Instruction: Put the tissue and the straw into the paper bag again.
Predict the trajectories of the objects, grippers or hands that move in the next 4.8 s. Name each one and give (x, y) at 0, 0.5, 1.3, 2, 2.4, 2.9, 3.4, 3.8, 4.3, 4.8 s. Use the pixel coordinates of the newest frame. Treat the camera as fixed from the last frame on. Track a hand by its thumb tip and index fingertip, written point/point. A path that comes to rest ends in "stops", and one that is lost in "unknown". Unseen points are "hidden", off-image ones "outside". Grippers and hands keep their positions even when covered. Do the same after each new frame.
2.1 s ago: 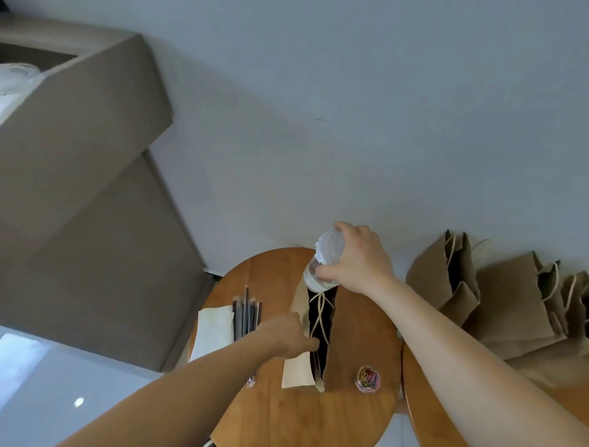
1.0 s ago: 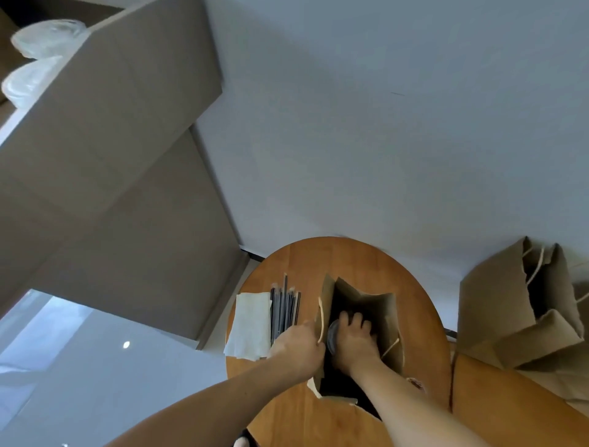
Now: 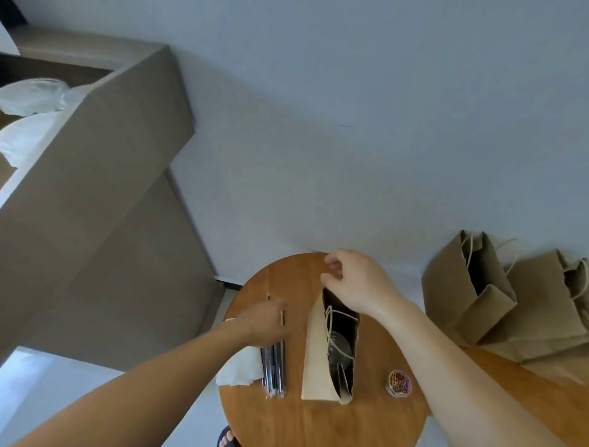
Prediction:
white tissue: (241, 359) (241, 359) (242, 346) (232, 353) (232, 356) (233, 348) (231, 333) (245, 285) (295, 251) (390, 233)
wrapped black straw: hidden hidden (269, 328) (269, 328) (275, 334) (274, 331) (257, 317) (249, 287) (300, 255) (384, 234)
left hand: (288, 331)/(288, 315) (222, 333)/(218, 323) (217, 353)/(215, 345) (227, 348)/(230, 347) (231, 347)/(231, 346) (230, 341)/(232, 342) (228, 321)/(231, 322) (252, 282)/(257, 279) (306, 241)/(312, 240) (322, 355)/(318, 321)
right hand: (322, 274)/(324, 257) (245, 338)/(254, 338) (256, 342)/(259, 346) (272, 342)/(279, 348) (276, 353)/(279, 360) (280, 350)/(280, 366) (260, 342)/(260, 350) (253, 327)/(255, 336) (297, 256)/(302, 244) (379, 239)/(382, 236)

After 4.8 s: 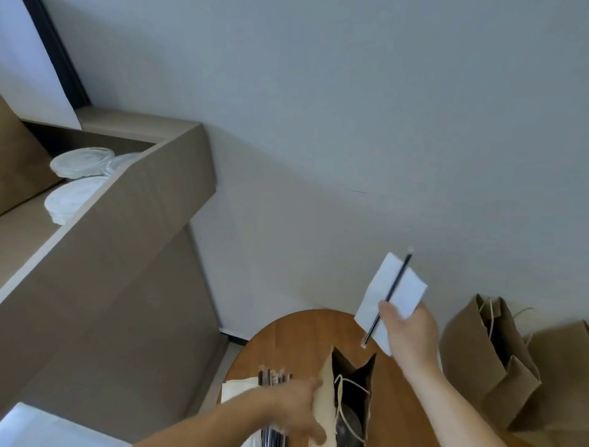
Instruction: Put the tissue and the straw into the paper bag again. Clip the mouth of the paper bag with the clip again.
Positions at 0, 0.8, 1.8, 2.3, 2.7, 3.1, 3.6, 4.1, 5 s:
brown paper bag: (342, 401) (350, 417) (350, 427) (346, 422) (346, 423) (352, 428) (365, 415) stops
white tissue: (390, 300) (344, 400) (364, 430) (364, 430) hidden hidden hidden hidden hidden
wrapped black straw: (387, 298) (336, 406) (352, 438) hidden hidden hidden hidden hidden hidden
left hand: (324, 433)/(320, 390) (327, 426)/(326, 436) (334, 426)/(338, 400) outside/(347, 409) (355, 439)/(352, 421) (350, 413)/(350, 430) (351, 392)/(346, 406) (348, 390)/(339, 408) (352, 389)/(347, 405)
right hand: (382, 302)/(386, 298) (343, 407)/(339, 407) (344, 368)/(352, 354) (374, 381)/(366, 389) (363, 387)/(341, 402) (384, 399)/(369, 365) (392, 389)/(390, 374) outside outside

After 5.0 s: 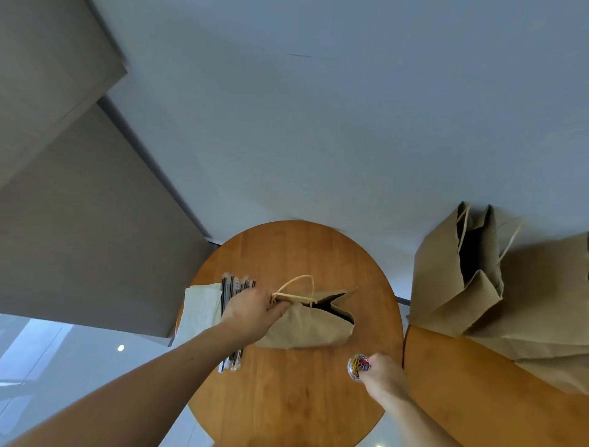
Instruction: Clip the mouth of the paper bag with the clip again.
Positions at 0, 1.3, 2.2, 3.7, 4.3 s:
brown paper bag: (306, 321) (289, 331) (288, 328) (291, 326) (294, 326)
pink paper clip: hidden (294, 309) (295, 297) (293, 298) (294, 304)
left hand: (287, 300)/(279, 315) (283, 305)/(277, 315) (283, 300)/(277, 308) (284, 294)/(282, 303) (254, 324)/(248, 289)
right hand: (367, 376)/(366, 376) (291, 315)/(300, 317) (296, 297)/(295, 293) (290, 296)/(291, 293) (327, 303)/(343, 263)

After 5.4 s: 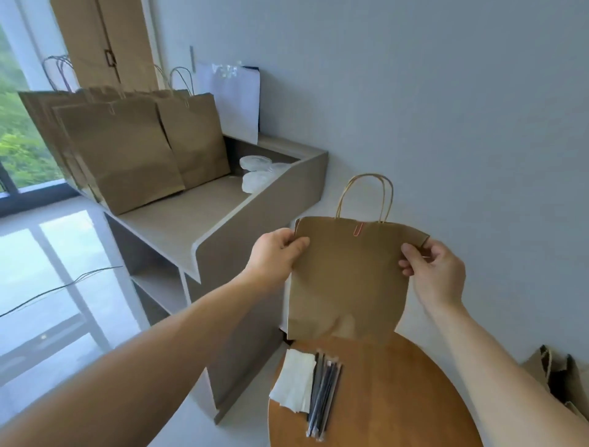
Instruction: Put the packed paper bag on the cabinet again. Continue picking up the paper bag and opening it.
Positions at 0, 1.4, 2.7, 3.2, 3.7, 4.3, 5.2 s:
brown paper bag: (352, 278) (189, 152) (219, 152) stops
pink paper clip: (358, 229) (187, 112) hidden hidden hidden hidden hidden
brown paper bag: (548, 373) (548, 373) (548, 373) (548, 373) (548, 373) (569, 407) (435, 359)
left hand: (305, 239)/(303, 253) (155, 125)/(152, 134) (214, 140)/(209, 101) (370, 201)/(371, 166) (502, 316)/(506, 281) (513, 371)/(505, 345) (435, 360)/(414, 345)
right hand: (406, 245)/(407, 249) (220, 119)/(217, 116) (253, 141)/(266, 135) (396, 212)/(414, 201) (534, 341)/(563, 340) (581, 402)/outside (460, 374)/(460, 385)

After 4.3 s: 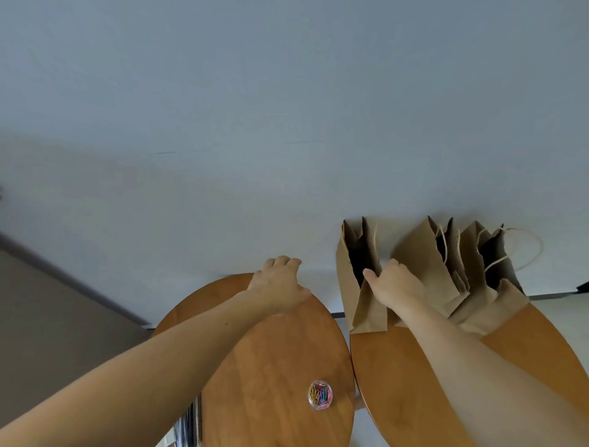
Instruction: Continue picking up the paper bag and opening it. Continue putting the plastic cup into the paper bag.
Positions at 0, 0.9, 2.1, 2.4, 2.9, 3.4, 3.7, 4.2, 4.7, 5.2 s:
brown paper bag: (362, 277) (193, 351) (203, 389) (200, 394) (191, 408) stops
left hand: (306, 287)/(299, 256) (230, 333)/(217, 316) (177, 381)/(176, 400) (200, 388)/(193, 361) (143, 358)/(145, 321) outside outside outside outside outside
right hand: (368, 266)/(387, 268) (262, 326)/(267, 335) (260, 365)/(260, 370) (231, 388)/(253, 364) (196, 338)/(209, 297) outside/(1, 241) outside outside outside outside

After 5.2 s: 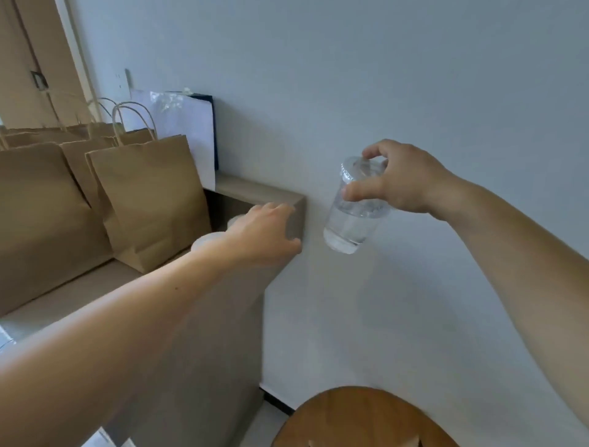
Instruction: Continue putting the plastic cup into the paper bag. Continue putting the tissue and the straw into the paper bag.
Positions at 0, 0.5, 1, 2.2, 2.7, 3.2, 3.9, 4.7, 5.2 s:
clear lidded plastic cup: (356, 205) (465, 410) outside outside outside outside hidden hidden hidden
left hand: (298, 238)/(292, 205) outside/(397, 428) outside outside outside outside/(377, 423) outside/(270, 443) outside outside
right hand: (339, 191)/(358, 153) (456, 412)/(459, 354) outside/(441, 412) outside outside outside outside outside outside

